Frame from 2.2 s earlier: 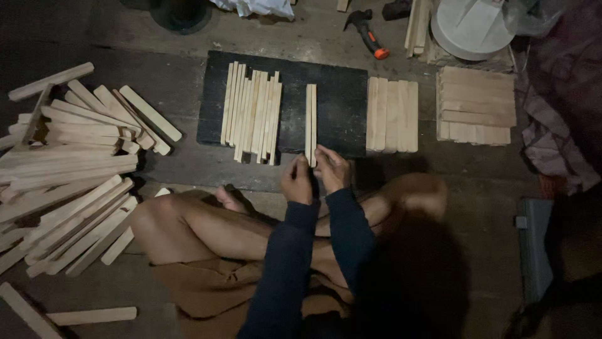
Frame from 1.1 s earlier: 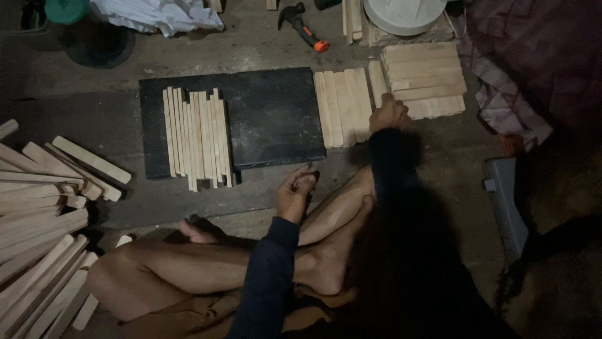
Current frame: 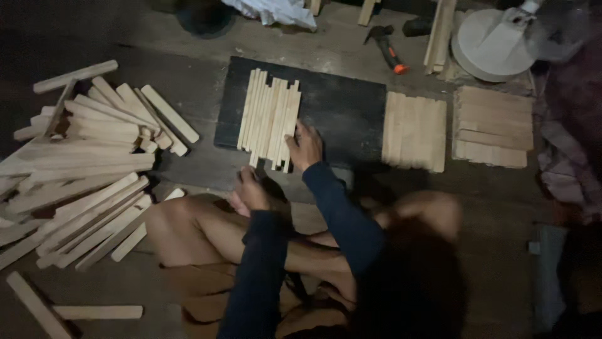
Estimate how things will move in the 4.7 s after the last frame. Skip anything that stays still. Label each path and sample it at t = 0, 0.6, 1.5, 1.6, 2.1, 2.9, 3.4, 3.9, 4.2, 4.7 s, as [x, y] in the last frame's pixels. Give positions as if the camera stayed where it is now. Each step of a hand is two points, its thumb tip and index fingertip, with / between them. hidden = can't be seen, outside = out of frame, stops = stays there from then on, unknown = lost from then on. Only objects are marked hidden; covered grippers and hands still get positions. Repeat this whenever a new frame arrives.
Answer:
row of wooden slats: [270, 120] [261, 110] [261, 106] [260, 108] [260, 114] [253, 113] stops
large bunch of wooden slats: [105, 230] [105, 230] [105, 230] [105, 230] [105, 230] [90, 226] [104, 225] [135, 234] [141, 232] [37, 196]
left hand: [246, 166]/[247, 168] [231, 142]/[223, 152] [235, 135]/[229, 145] [238, 138]/[231, 148] [221, 149]/[220, 153] [136, 233]/[92, 199] [132, 215]/[117, 206] [142, 251]/[134, 237] [163, 235]/[126, 215] [96, 232]/[66, 203]
right hand: [286, 135]/[298, 119] [266, 49]/[263, 49] [290, 57]/[277, 56] [287, 59]/[274, 61] [279, 131]/[290, 121] [322, 188]/[324, 184] [316, 186]/[319, 176] [319, 185]/[318, 178] [322, 187]/[321, 182] [306, 197]/[306, 184]

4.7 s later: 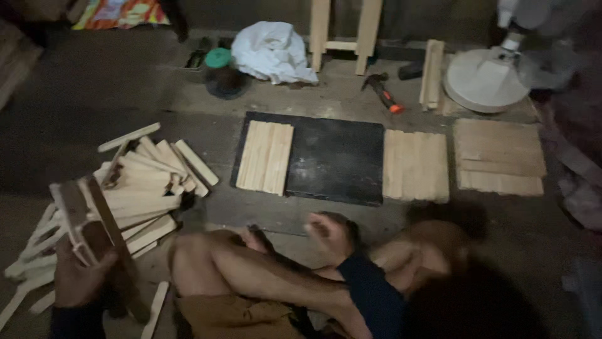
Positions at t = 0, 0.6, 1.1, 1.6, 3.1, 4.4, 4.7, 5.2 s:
large bunch of wooden slats: [94, 231] [331, 178] [334, 183] [337, 179] [344, 183] [340, 178] [344, 179] [341, 175]
left hand: [134, 262]/[115, 237] [330, 180]/[320, 183] [328, 201]/[312, 203] [338, 203]/[326, 198] [354, 202]/[338, 202] [340, 197]/[326, 193] [345, 204]/[329, 196] [341, 197]/[323, 193]
right hand: [308, 227]/[310, 215] [329, 195]/[348, 182] [334, 194]/[358, 189] [340, 191]/[365, 189] [351, 198]/[357, 197] [351, 204]/[353, 208] [357, 197]/[358, 199] [357, 193]/[363, 193]

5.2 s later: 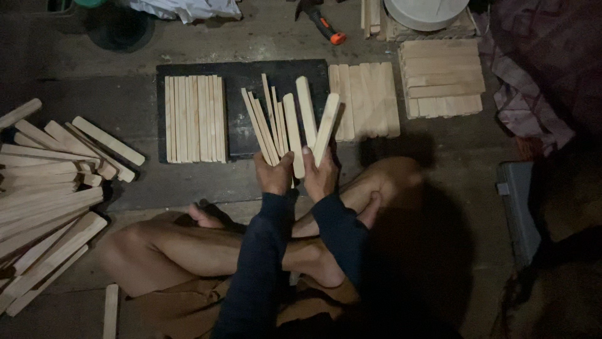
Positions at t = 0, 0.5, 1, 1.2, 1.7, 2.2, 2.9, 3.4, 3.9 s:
large bunch of wooden slats: [289, 128] [287, 130] [276, 133] [275, 135] [275, 136] [253, 129] [229, 102] [225, 98] [229, 112]
left hand: [293, 153]/[274, 152] [292, 153]/[278, 159] [282, 156]/[266, 164] [277, 158]/[265, 163] [274, 168]/[257, 168] [262, 175]/[262, 175] [221, 155]/[224, 168] [220, 134]/[216, 156] [169, 122]/[170, 126]
right hand: [309, 145]/[317, 144] [301, 148]/[303, 145] [293, 158]/[302, 148] [293, 158]/[302, 150] [301, 144]/[306, 140] [274, 131]/[278, 121] [229, 48]/[224, 49] [226, 51]/[222, 53] [254, 138]/[261, 125]

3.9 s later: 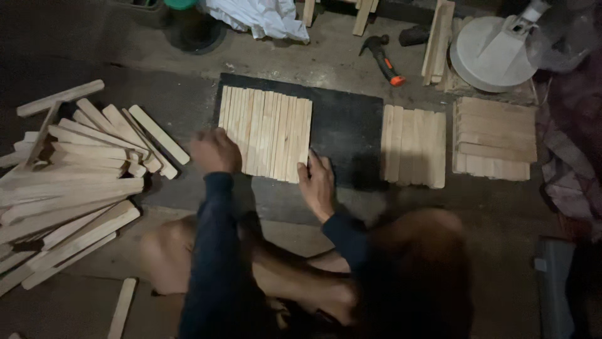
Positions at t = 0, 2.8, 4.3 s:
single wooden slat: [122, 309] [68, 295] hidden
left hand: [219, 129]/[217, 133] [109, 275]/[99, 287] [238, 193]/[234, 184]
right hand: [301, 164]/[310, 151] [281, 249]/[289, 220] [326, 178]/[328, 167]

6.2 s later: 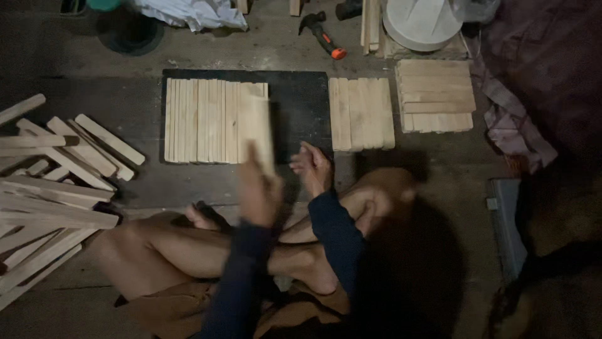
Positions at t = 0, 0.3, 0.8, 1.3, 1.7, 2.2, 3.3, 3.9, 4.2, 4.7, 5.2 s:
small bunch of wooden slats: [258, 130] [291, 137] [289, 145] [277, 126] stops
small bunch of wooden slats: [83, 151] [83, 151] [83, 151] [83, 151] [83, 151] [65, 150] [155, 181] [317, 140] [307, 135] stops
left hand: [269, 172]/[249, 142] [301, 169]/[284, 140] [291, 182]/[285, 183] [286, 165]/[285, 167] [276, 165]/[277, 166] [103, 157]/[88, 162] [172, 168]/[174, 161] [314, 170]/[310, 171] [300, 170]/[298, 166] [308, 175]/[293, 164] [298, 184]/[291, 173]
right hand: [303, 149]/[301, 145] [299, 152]/[303, 146] [289, 153]/[300, 145] [286, 150]/[293, 141] [284, 159]/[285, 145] [306, 148]/[306, 140] [301, 157]/[302, 146] [313, 160]/[315, 161] [308, 152]/[320, 147] [311, 165]/[315, 148] [308, 166]/[320, 148]

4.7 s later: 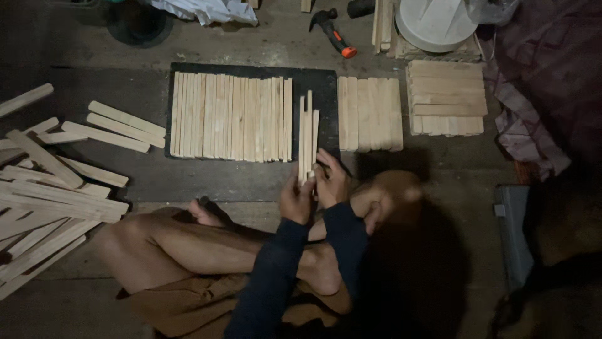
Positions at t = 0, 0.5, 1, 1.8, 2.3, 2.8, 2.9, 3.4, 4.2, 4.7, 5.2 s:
small bunch of wooden slats: [309, 138] [309, 134] [311, 123] [297, 121] stops
small bunch of wooden slats: [121, 128] [121, 128] [121, 128] [121, 128] [111, 126] [119, 136] [115, 134] [87, 125] [326, 161] [320, 147] [317, 140]
left hand: [313, 175]/[298, 163] [303, 184]/[296, 172] [311, 177]/[306, 180] [288, 167]/[296, 173] [140, 119]/[81, 125] [129, 135]/[105, 148] [139, 127]/[110, 146] [123, 132]/[98, 135] [336, 171]/[320, 167] [319, 171]/[326, 177] [310, 165]/[308, 173]
right hand: [316, 166]/[322, 149] [314, 166]/[327, 148] [329, 136]/[337, 125] [305, 145]/[308, 136] [307, 140]/[315, 133] [310, 140]/[314, 134] [311, 146]/[315, 138] [320, 145]/[326, 138] [326, 155]/[328, 161] [324, 146]/[328, 157] [316, 162]/[326, 148]

